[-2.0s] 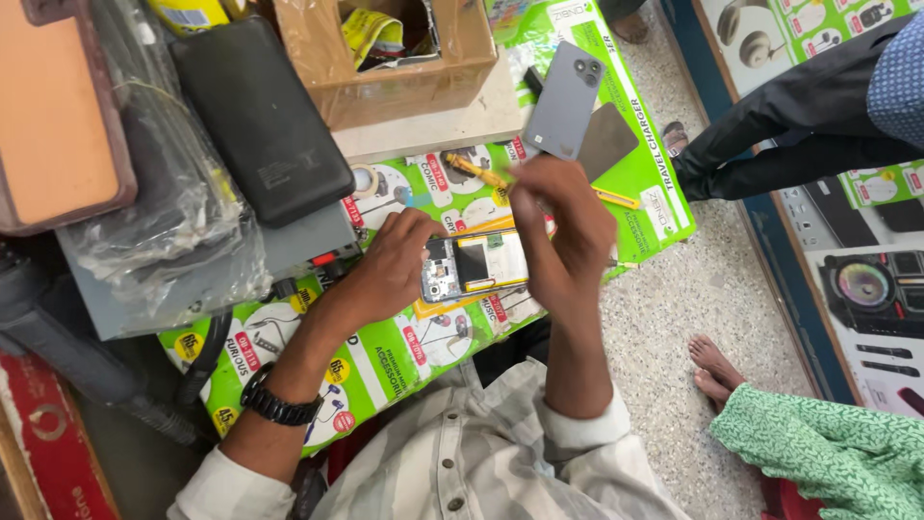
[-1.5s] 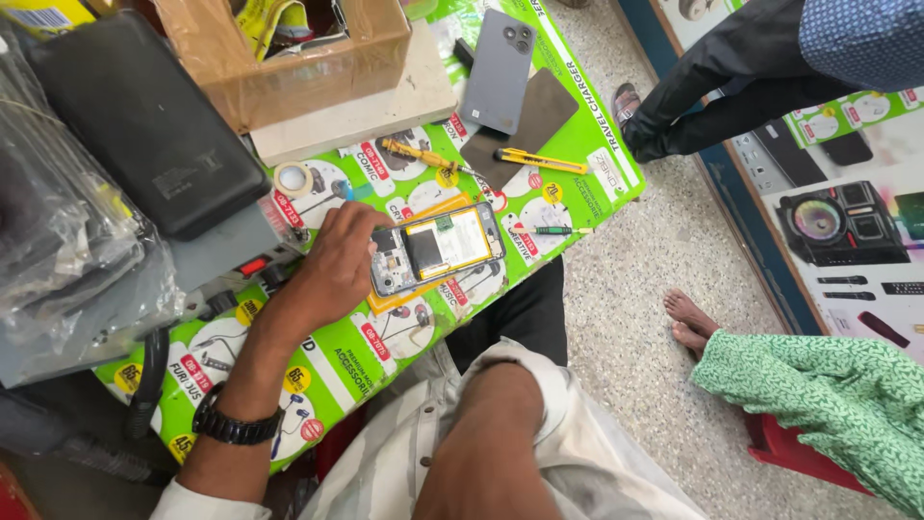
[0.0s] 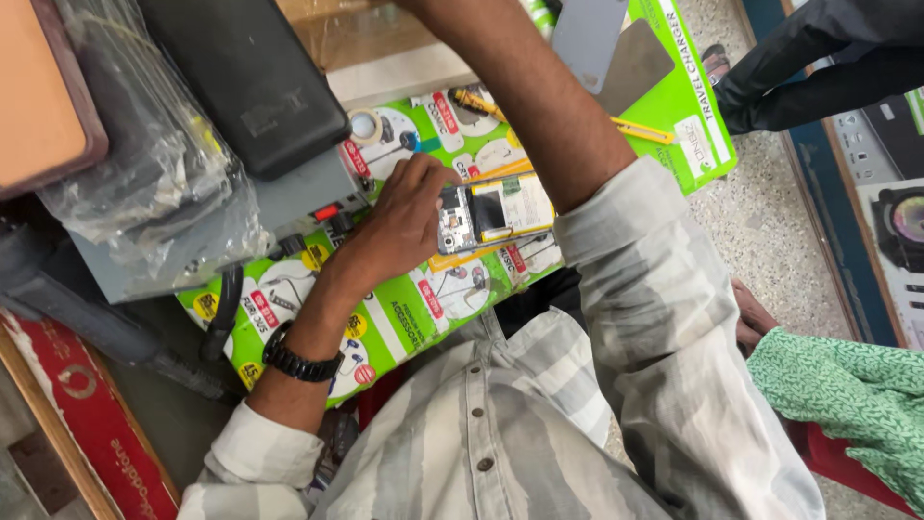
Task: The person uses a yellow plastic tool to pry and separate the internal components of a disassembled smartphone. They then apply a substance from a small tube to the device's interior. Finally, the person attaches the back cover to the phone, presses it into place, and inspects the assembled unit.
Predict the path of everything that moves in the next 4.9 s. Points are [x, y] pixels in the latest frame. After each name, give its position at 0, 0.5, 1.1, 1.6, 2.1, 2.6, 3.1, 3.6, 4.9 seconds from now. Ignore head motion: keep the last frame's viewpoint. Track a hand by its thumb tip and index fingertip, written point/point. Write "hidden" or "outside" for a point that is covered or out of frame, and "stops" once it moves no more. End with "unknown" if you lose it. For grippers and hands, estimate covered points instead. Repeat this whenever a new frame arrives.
yellow glue tube: hidden hidden [464, 213] [504, 303] [512, 218] [514, 221] [495, 222] [515, 219] [438, 201]
left hand: [430, 210]/[455, 182] [455, 196]/[456, 153] [476, 207]/[470, 173] [507, 292]/[524, 259] [475, 214]/[472, 183] [497, 239]/[500, 210] [498, 235]/[498, 199] [523, 253]/[522, 199] [435, 273]/[418, 142]
right hand: [506, 3]/[512, 2] [521, 25]/[522, 36] [482, 231]/[482, 213] [510, 297]/[498, 288] [590, 248]/[534, 222] [527, 216]/[528, 191] [518, 227]/[519, 176] [517, 223]/[511, 194] [453, 204]/[435, 184]

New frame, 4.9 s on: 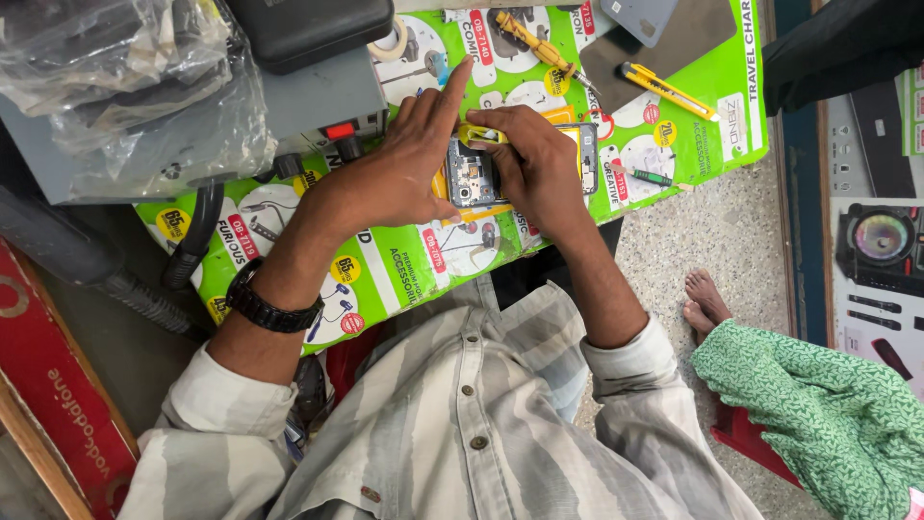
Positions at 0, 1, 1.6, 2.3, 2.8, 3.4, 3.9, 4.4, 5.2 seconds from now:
yellow glue tube: [481, 136] [492, 116] [556, 130] [546, 143] [550, 143] [562, 142] stops
left hand: [453, 220]/[462, 60] [470, 209]/[468, 57] [502, 146]/[501, 125] [497, 146]/[489, 131] [496, 137]/[489, 134] [501, 136]/[495, 128] [511, 144]/[511, 132] [505, 150]/[513, 134] [498, 151]/[503, 139]
right hand: [489, 143]/[475, 115] [512, 128]/[493, 98] [553, 125]/[550, 114] [540, 138]/[544, 123] [547, 139]/[544, 125] [562, 138]/[555, 125] [559, 142]/[552, 131] [564, 142]/[557, 132] [557, 143]/[548, 135]

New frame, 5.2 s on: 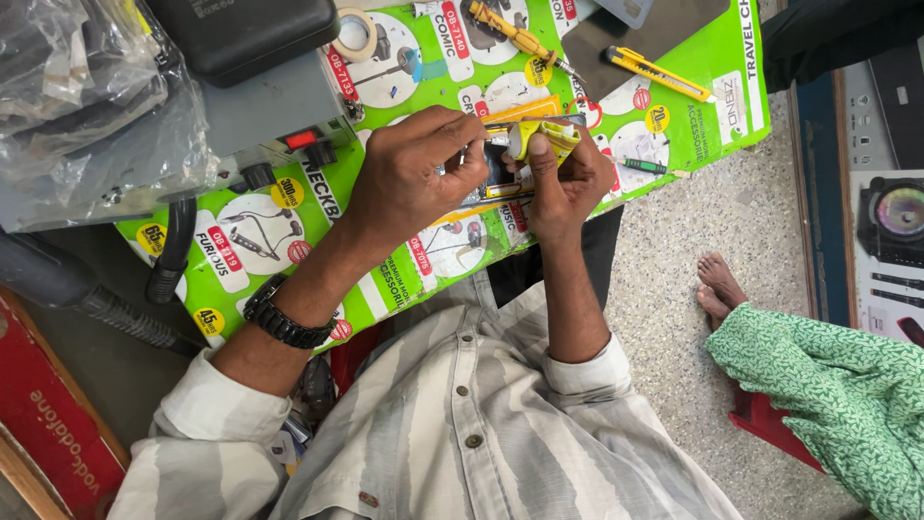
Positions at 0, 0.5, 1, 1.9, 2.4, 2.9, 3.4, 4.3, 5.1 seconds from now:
yellow glue tube: [541, 139] [555, 133] [551, 132] [460, 124] [452, 124] [455, 122] [441, 126] [466, 124] [516, 112]
left hand: [475, 149]/[478, 136] [456, 159]/[455, 158] [502, 258]/[486, 249] [496, 282]/[495, 256] [507, 284]/[498, 256] stops
right hand: [538, 137]/[530, 128] [553, 130]/[546, 120] [547, 129]/[546, 117] [469, 126]/[449, 105] [469, 134]/[445, 104] [484, 134]/[449, 101] [472, 134]/[438, 105] [492, 131]/[464, 99] [544, 123]/[520, 88]

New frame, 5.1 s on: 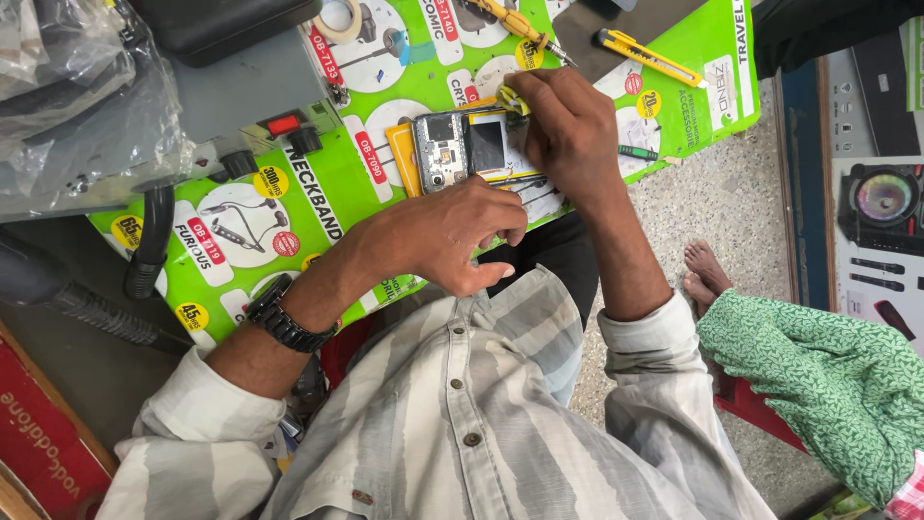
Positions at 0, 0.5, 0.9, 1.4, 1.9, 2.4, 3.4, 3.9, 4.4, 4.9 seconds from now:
yellow glue tube: [511, 100] [548, 93] [580, 89] [601, 99] [602, 131] [606, 153] [456, 108] [441, 114] [439, 134] [430, 111]
left hand: [504, 277]/[498, 251] [502, 280]/[501, 250] [502, 280]/[503, 251] [508, 277]/[507, 248] [510, 273]/[508, 244] [509, 274]/[505, 245] [395, 90]/[392, 32] [361, 69]/[408, 29] [368, 75]/[417, 51] [365, 69]/[424, 75]
right hand: [540, 112]/[516, 75] [574, 104]/[556, 73] [606, 104]/[589, 70] [625, 113]/[612, 82] [624, 147]/[611, 115] [626, 168]/[612, 137] [466, 115]/[458, 92] [455, 121]/[442, 98] [468, 151]/[440, 116] [457, 122]/[433, 95]

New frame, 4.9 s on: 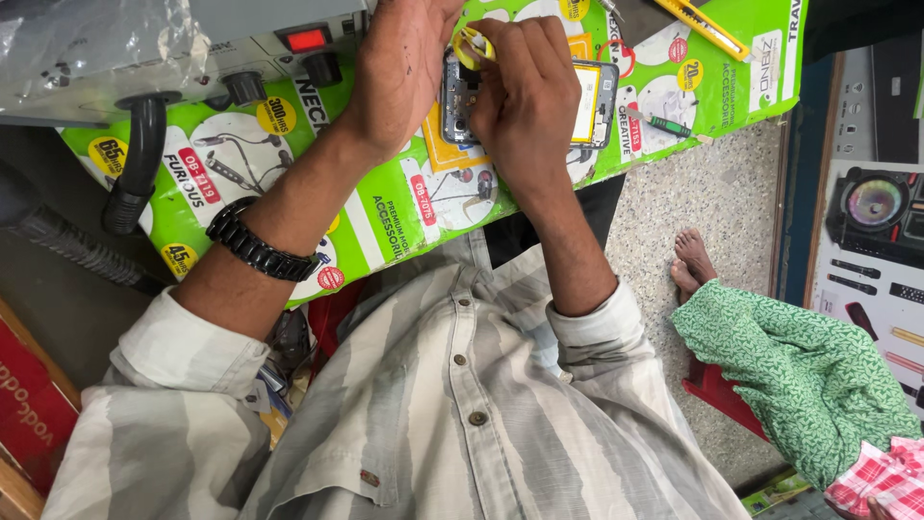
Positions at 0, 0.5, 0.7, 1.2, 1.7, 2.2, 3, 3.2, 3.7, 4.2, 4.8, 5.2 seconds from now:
yellow glue tube: [472, 48] [469, 95] [471, 111] [474, 130] [490, 141] [492, 147] [516, 146] [493, 140] [521, 146] [537, 146] [563, 144] [582, 144]
left hand: outside/[474, 1] outside/[460, 1] outside outside [457, 142]/outside [452, 151]/[512, 12] [452, 160]/[491, 29] [450, 163]/[493, 27] [448, 163]/[488, 40] [448, 161]/[491, 43] stops
right hand: [498, 65]/[481, 27] [498, 117]/[478, 70] [497, 133]/[478, 87] [503, 153]/[484, 101] [515, 161]/[496, 109] [516, 164]/[496, 115] [537, 157]/[519, 116] [516, 157]/[498, 116] [539, 154]/[521, 113] [557, 157]/[537, 118] [585, 153]/[567, 119] [604, 156]/[590, 121]

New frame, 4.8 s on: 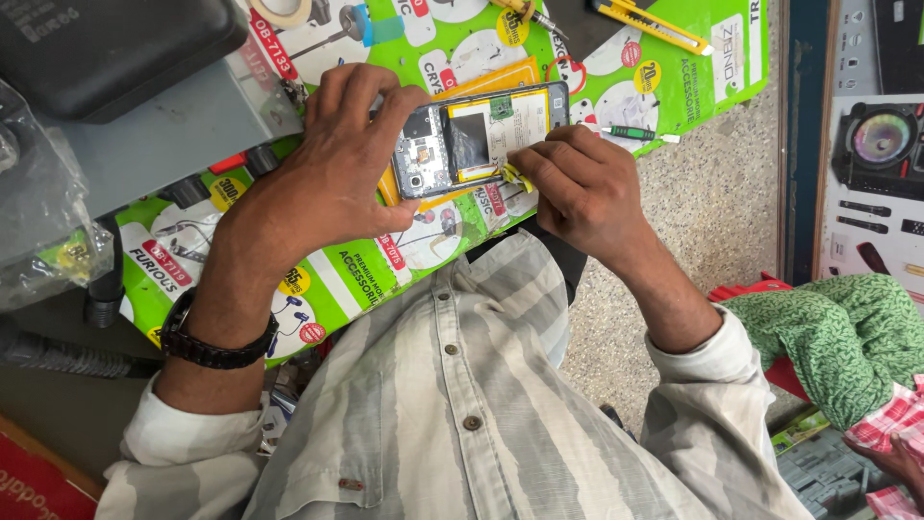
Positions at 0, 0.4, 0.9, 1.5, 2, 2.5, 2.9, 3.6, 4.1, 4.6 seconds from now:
yellow glue tube: [517, 176] [536, 171] [566, 161] [581, 151] [589, 144] [589, 131] [590, 116] [628, 118] outside outside
left hand: [409, 210]/[421, 96] [407, 207]/[422, 97] [407, 205]/[424, 96] [404, 206]/[424, 97] [405, 208]/[423, 96] [405, 207]/[424, 97] [407, 208]/[425, 97] [409, 208]/[420, 96] [407, 210]/[411, 56] [407, 210]/[411, 57]
right hand: [542, 179]/[515, 154] [564, 176]/[539, 150] [598, 174]/[573, 141] [611, 168]/[589, 135] [618, 158]/[599, 131] [616, 144]/[598, 115] [622, 129]/[603, 101] [650, 122]/[640, 104] outside outside

